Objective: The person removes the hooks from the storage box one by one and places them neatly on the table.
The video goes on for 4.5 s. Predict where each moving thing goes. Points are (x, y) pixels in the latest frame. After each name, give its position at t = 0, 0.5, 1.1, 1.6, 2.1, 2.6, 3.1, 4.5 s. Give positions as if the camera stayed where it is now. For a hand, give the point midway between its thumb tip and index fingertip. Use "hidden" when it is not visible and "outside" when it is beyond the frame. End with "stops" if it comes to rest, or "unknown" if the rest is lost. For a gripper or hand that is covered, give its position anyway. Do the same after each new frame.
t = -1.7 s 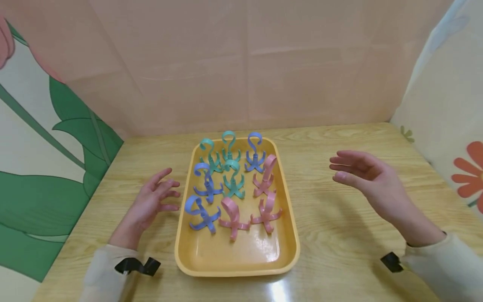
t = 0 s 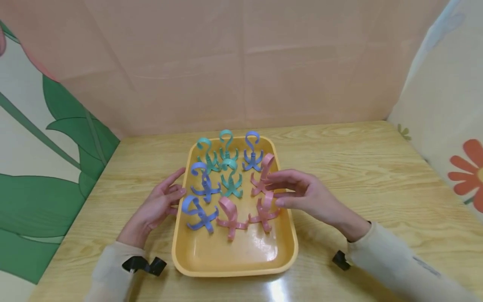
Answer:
pink plastic four-prong hook: (265, 212) (265, 212) (265, 214) (266, 215) (266, 216) (267, 224) (269, 224) (299, 185)
right hand: (280, 190) (271, 199) (273, 206) (276, 211) (277, 214) (278, 213) (280, 208) (311, 165)

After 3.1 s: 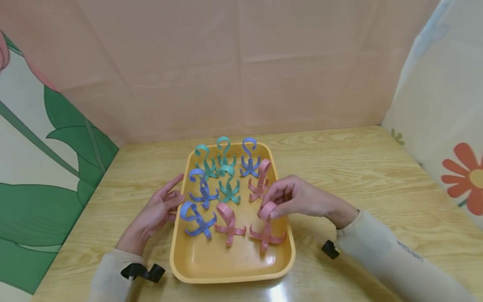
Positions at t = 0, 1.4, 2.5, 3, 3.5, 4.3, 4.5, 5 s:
pink plastic four-prong hook: (266, 228) (295, 189) (301, 159) (292, 153) (290, 151) stops
right hand: (276, 212) (307, 169) (313, 140) (302, 134) (300, 132) (299, 134) (299, 135) (310, 126)

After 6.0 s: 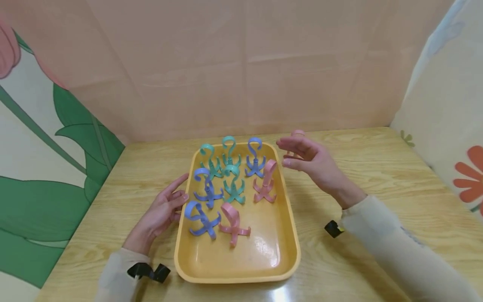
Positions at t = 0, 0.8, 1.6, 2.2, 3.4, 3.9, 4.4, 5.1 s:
pink plastic four-prong hook: (266, 184) (266, 184) (266, 185) (266, 184) (289, 171) (313, 164) (327, 159) (325, 150)
right hand: (291, 152) (276, 167) (276, 171) (275, 166) (303, 148) (328, 144) (343, 139) (341, 131)

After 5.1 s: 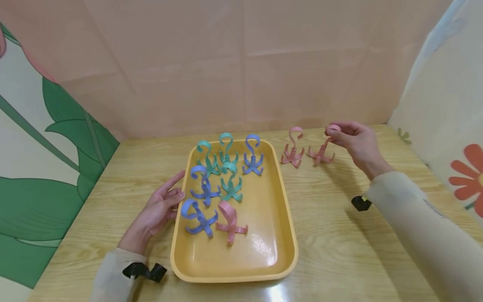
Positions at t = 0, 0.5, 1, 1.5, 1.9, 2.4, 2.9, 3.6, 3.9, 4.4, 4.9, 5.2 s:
right hand: (339, 128) (336, 129) (336, 130) (343, 121) (325, 130) (286, 161) (253, 189) (231, 212) (229, 211) (229, 212) (229, 218) (229, 218)

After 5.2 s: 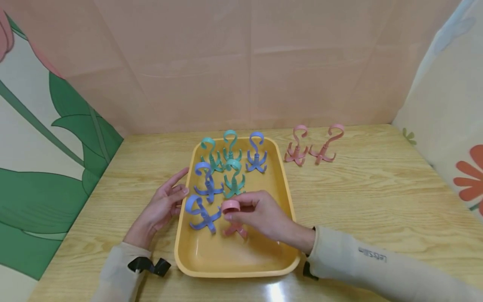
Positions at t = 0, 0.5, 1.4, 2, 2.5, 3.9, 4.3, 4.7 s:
pink plastic four-prong hook: (234, 221) (235, 219) (252, 199) (282, 182) (326, 169) (364, 149) (360, 146) (357, 144)
right hand: (233, 215) (235, 212) (256, 190) (288, 170) (339, 153) (377, 132) (372, 130) (370, 127)

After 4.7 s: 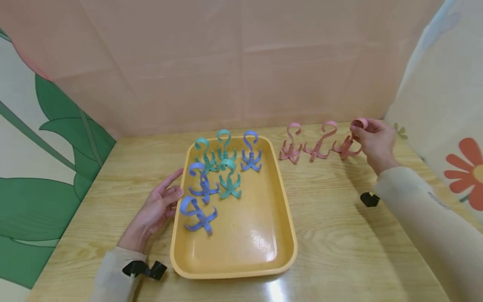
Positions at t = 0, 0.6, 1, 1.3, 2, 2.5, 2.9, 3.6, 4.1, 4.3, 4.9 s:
right hand: (362, 124) (360, 125) (362, 121) (363, 113) (316, 126) (276, 145) (248, 155) (234, 167) stops

